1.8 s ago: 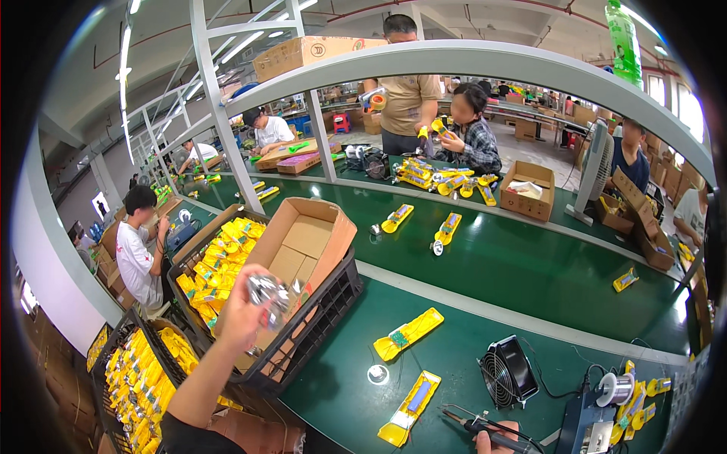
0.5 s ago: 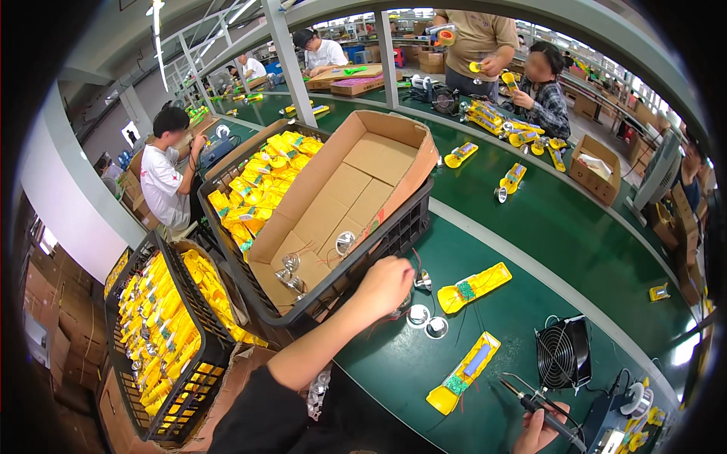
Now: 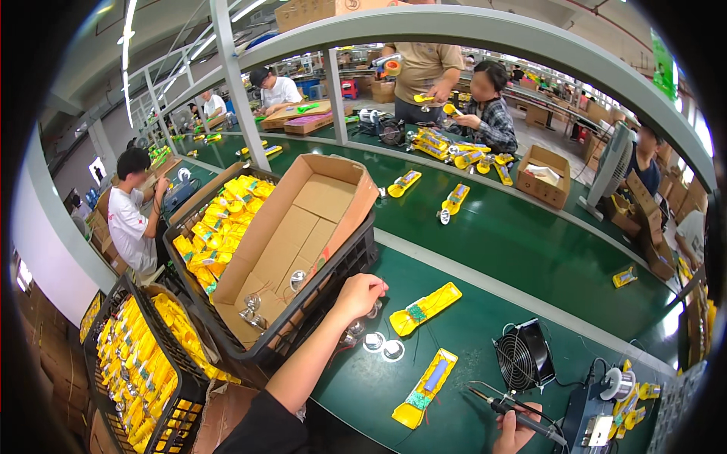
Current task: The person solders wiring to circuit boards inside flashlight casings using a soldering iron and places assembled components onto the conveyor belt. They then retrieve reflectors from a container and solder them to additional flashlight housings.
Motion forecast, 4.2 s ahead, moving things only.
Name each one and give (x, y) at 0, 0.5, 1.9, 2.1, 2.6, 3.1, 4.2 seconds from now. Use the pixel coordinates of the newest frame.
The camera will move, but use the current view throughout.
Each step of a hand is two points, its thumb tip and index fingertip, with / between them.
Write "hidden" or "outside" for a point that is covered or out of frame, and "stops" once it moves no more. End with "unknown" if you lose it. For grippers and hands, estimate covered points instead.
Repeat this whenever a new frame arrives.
soldering iron: (511, 411) (517, 416) (469, 416) (467, 416) (467, 415) hidden (464, 414)
left hand: (385, 289)/(385, 290) (386, 397)/(392, 395) (409, 414)/(406, 408) stops
right hand: (510, 410)/(518, 407) (522, 416)/(528, 412) (459, 416)/(488, 415) stops

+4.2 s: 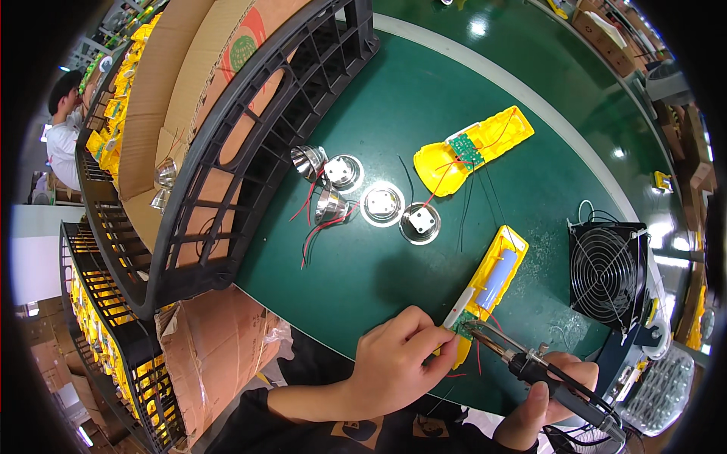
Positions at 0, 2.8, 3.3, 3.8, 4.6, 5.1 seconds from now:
soldering iron: (538, 372) (543, 372) (537, 372) (537, 372) (544, 375) (576, 374)
right hand: (536, 383)/(560, 366) (543, 386)/(565, 371) (536, 384)/(559, 369) (538, 383)/(561, 369) (547, 388)/(566, 373) (584, 387)/(600, 372)

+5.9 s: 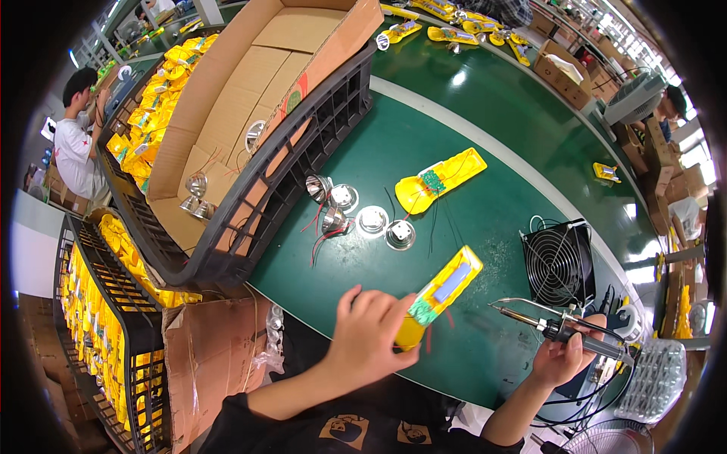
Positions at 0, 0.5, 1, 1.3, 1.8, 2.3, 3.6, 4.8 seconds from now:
soldering iron: (563, 333) (555, 330) (532, 334) (507, 333) (497, 328) (486, 331) (486, 331) (532, 335)
yellow flashlight casing with battery: (438, 297) (415, 299) (398, 284) (391, 274) (384, 268) (382, 267) hidden (395, 275)
left hand: (415, 345)/(413, 299) (363, 344)/(376, 335) (390, 336)/(388, 328) stops
right hand: (578, 336)/(578, 328) (568, 334)/(570, 327) (547, 336)/(557, 326) (516, 336)/(529, 324) (505, 330)/(522, 317) (489, 332)/(511, 322) (490, 331)/(514, 322) (543, 341)/(555, 330)

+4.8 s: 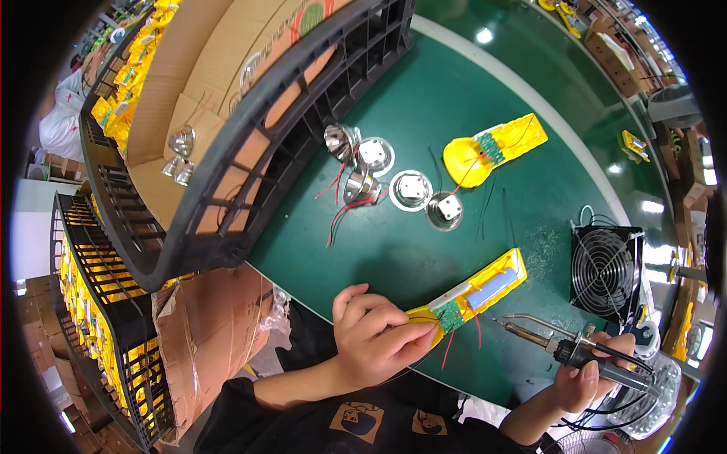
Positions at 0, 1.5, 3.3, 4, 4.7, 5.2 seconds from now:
soldering iron: (577, 355) hidden hidden (569, 409) (592, 382) (599, 384)
yellow flashlight casing with battery: (466, 300) (548, 98) (533, 31) stops
yellow flashlight casing with battery: hidden (653, 152) (549, 214) (506, 293) (481, 298) (481, 298)
yellow casing with circuit board and wires: (494, 149) (494, 149) (494, 149) (494, 149) (494, 149) (522, 160)
silver reflector with wires: (411, 190) (411, 190) (411, 190) (411, 190) (409, 176) (406, 162)
left hand: (423, 327)/(424, 328) (565, 134)/(562, 107) (560, 189)/(571, 194) (466, 332)/(505, 324) (442, 173)/(420, 169) (400, 198)/(401, 199)
right hand: (589, 368)/(598, 351) (585, 411)/(583, 401) (562, 430)/(568, 419) (575, 420)/(582, 405) (595, 390)/(604, 374) (605, 391)/(607, 376)

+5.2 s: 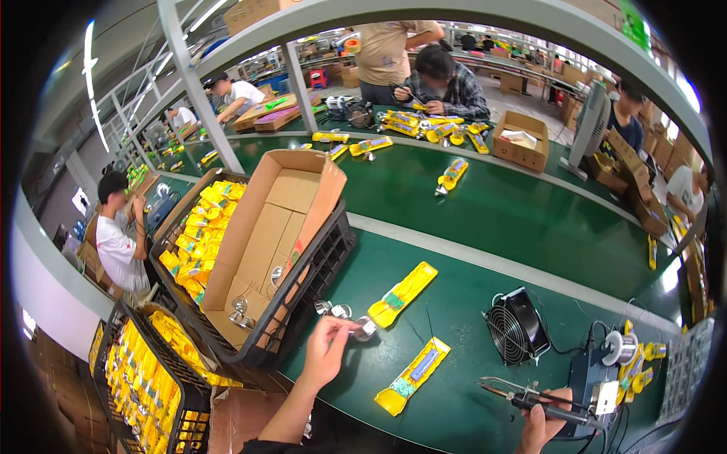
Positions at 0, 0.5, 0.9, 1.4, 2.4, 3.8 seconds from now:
soldering iron: (532, 404) (504, 392) (501, 389) (519, 388) (517, 391) (467, 372)
yellow casing with circuit board and wires: (402, 294) (378, 323) (381, 324) (407, 302) stops
silver reflector with wires: (342, 312) (346, 334) (346, 335) (348, 360) stops
silver reflector with wires: (363, 329) (336, 362) (358, 374) (387, 351) stops
silver reflector with wires: (331, 330) (331, 330) (331, 330) (331, 330) (311, 339) hidden
left hand: (344, 328)/(346, 329) (325, 346)/(326, 346) (358, 367)/(349, 347) (336, 366)/(330, 354) (310, 319)/(313, 319) (391, 399)/(387, 396)
right hand: (535, 406)/(545, 397) (508, 398)/(521, 388) (503, 393)/(517, 382) (522, 388)/(533, 381) (521, 391)/(529, 381) (469, 373)/(485, 363)

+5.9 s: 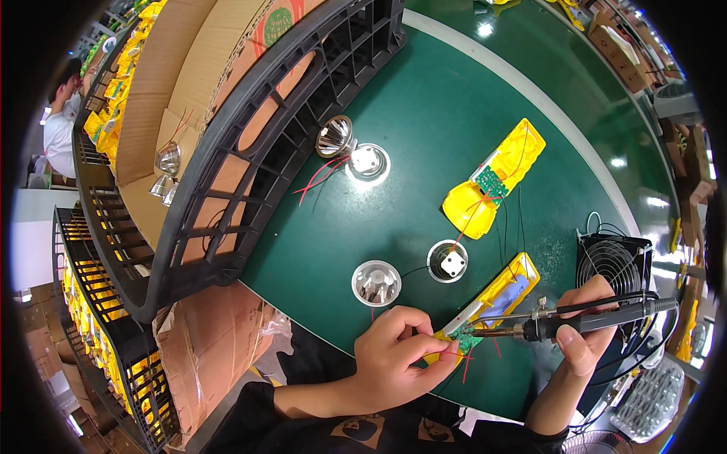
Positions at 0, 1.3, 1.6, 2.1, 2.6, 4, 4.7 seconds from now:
soldering iron: (550, 328) (614, 330) (617, 328) (571, 334) (548, 331) (556, 335) (558, 337)
right hand: (560, 332)/(571, 311) (637, 331)/(645, 312) (640, 334)/(644, 306) (583, 340)/(593, 315) (558, 335)/(565, 320) (569, 340)/(579, 318) (572, 341)/(581, 321)

